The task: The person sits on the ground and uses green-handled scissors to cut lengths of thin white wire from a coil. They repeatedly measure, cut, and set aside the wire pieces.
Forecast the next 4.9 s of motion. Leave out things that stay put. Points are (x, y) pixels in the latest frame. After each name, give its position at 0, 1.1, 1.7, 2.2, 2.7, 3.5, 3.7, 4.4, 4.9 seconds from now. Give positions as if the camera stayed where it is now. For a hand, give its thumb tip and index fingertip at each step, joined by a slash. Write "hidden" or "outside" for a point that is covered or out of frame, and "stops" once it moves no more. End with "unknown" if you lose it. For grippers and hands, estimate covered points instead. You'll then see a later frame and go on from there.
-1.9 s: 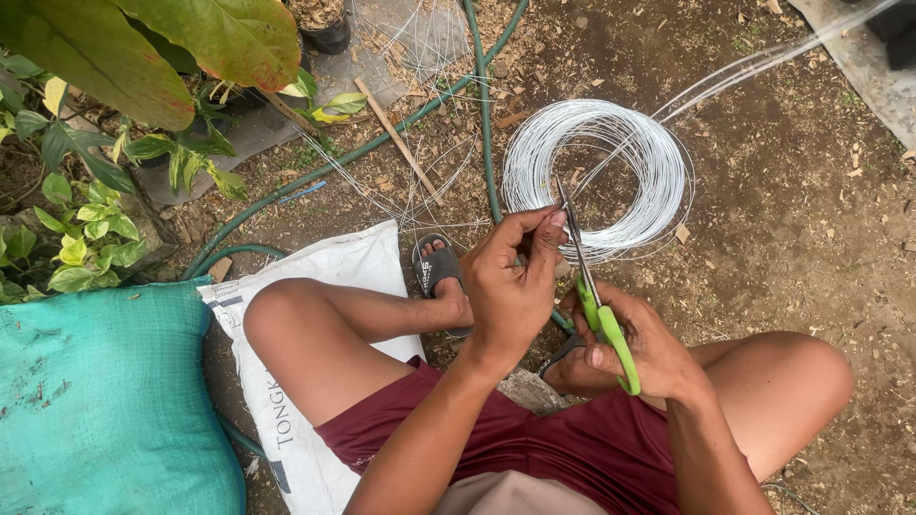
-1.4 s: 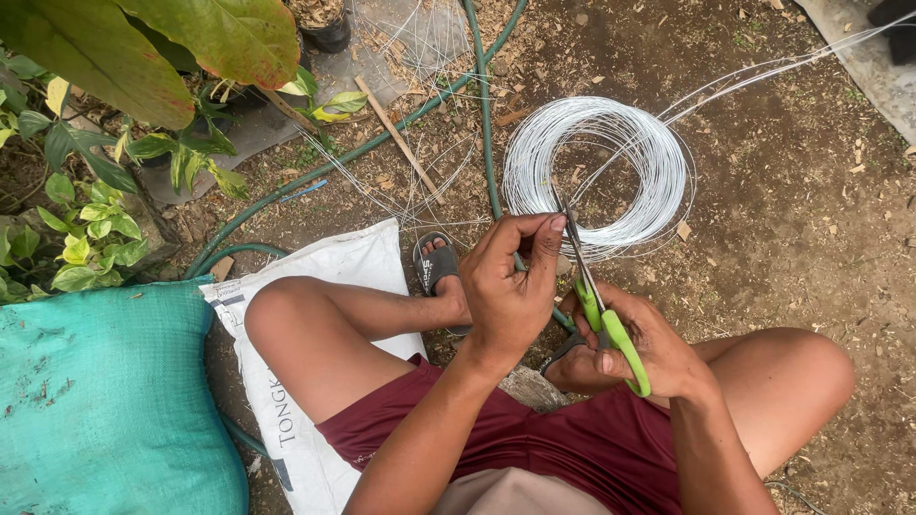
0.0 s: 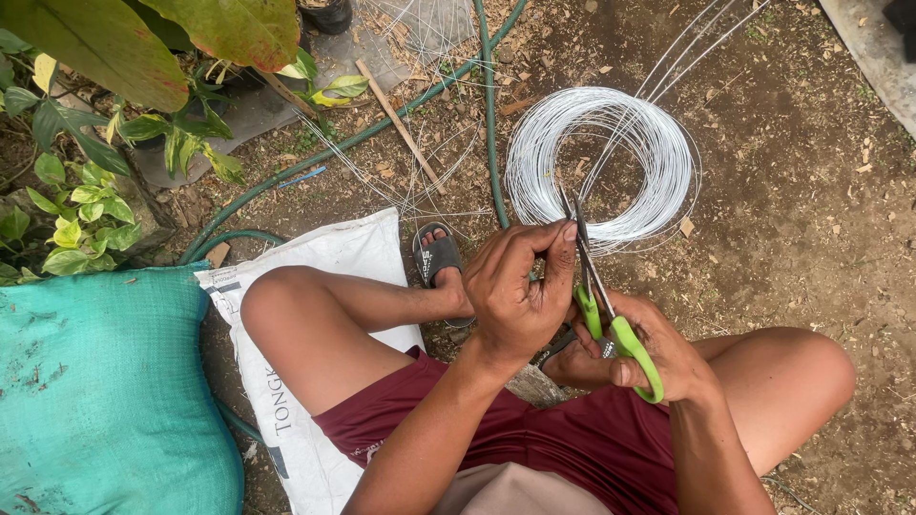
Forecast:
green-handled scissors: (600, 300) (604, 301) (604, 302) (601, 308) (601, 305) (585, 303) (635, 253) (714, 198) (725, 187)
bunch of thin white wire strands: (640, 107) (640, 113) (667, 122) (671, 111) (674, 114) (588, 72) (700, 117) (686, 206) (643, 222)
left hand: (575, 232)/(564, 235) (566, 233)/(559, 235) (566, 239)/(561, 241) (563, 246)/(556, 247) (562, 244)/(555, 243) (502, 217)/(509, 225) (519, 238)/(521, 250) (547, 319)/(537, 322) (513, 336)/(507, 341)
right hand: (620, 376)/(591, 340) (616, 377)/(589, 328) (625, 390)/(581, 324) (623, 394)/(582, 332) (621, 386)/(607, 350) (560, 336)/(562, 318) (588, 277)/(596, 258) (648, 215)/(652, 205) (661, 208)/(660, 199)

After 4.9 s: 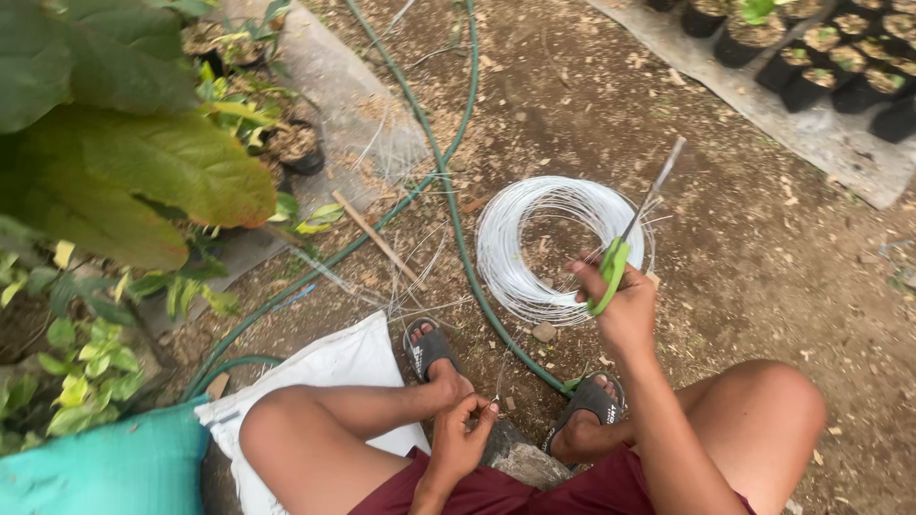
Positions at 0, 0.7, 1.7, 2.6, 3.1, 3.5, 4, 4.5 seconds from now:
green-handled scissors: (624, 240) (577, 328) (544, 350) (541, 372) (539, 371) (538, 373) (536, 352) (659, 218)
bunch of thin white wire strands: (575, 280) (430, 155) (418, 131) (432, 266) (434, 277) (422, 267) (443, 277) (564, 251)
left hand: (493, 408)/(490, 415) (435, 265)/(443, 276) (398, 205)/(409, 212) (416, 304)/(404, 303) (420, 321)/(407, 311) (391, 310)/(392, 309) (411, 309)/(409, 307) (487, 346)/(484, 340)
right hand: (580, 267)/(579, 259) (557, 350)/(558, 357) (532, 377)/(534, 375) (529, 389)/(534, 395) (526, 388)/(532, 396) (527, 391)/(534, 395) (519, 367)/(523, 359) (598, 223)/(607, 214)

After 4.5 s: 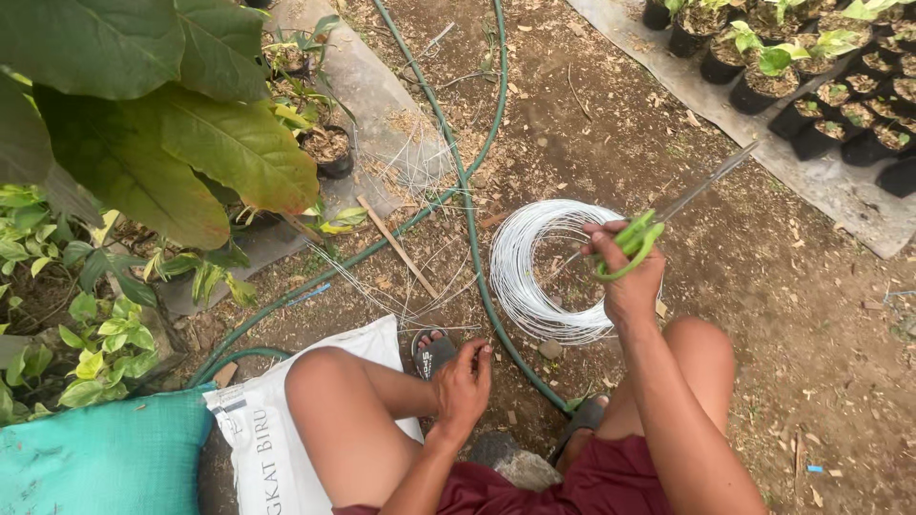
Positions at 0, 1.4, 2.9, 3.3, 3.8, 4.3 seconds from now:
green-handled scissors: (654, 225) (661, 253) (519, 398) stops
bunch of thin white wire strands: (565, 263) (577, 282) (586, 273) (584, 283) (582, 283) (573, 300)
left hand: (485, 351)/(483, 346) (549, 292)/(558, 279) (562, 281)/(569, 267) (573, 290)/(577, 290) (569, 289)/(574, 292) (570, 305)/(574, 309)
right hand: (598, 237)/(607, 230) (598, 266)/(607, 256) (612, 272)/(605, 271) (598, 284)/(588, 282) (592, 284)/(583, 287) (594, 309)/(582, 298)

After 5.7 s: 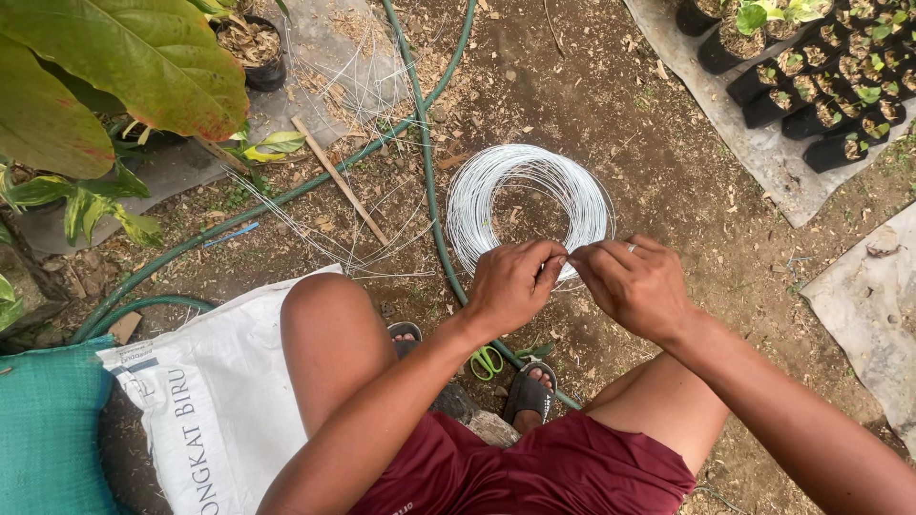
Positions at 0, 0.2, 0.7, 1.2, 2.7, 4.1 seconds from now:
bunch of thin white wire strands: (567, 257) (567, 250) (576, 243) (586, 272) (572, 258) (551, 347)
left hand: (563, 261)/(561, 258) (561, 254)/(561, 249) (566, 250)/(570, 247) (579, 276)/(580, 274) (565, 264)/(570, 263) (552, 262)/(554, 252)
right hand: (580, 265)/(587, 258) (578, 255)/(576, 256) (595, 251)/(597, 220) (592, 276)/(602, 277) (586, 257)/(582, 269) (563, 262)/(560, 246)

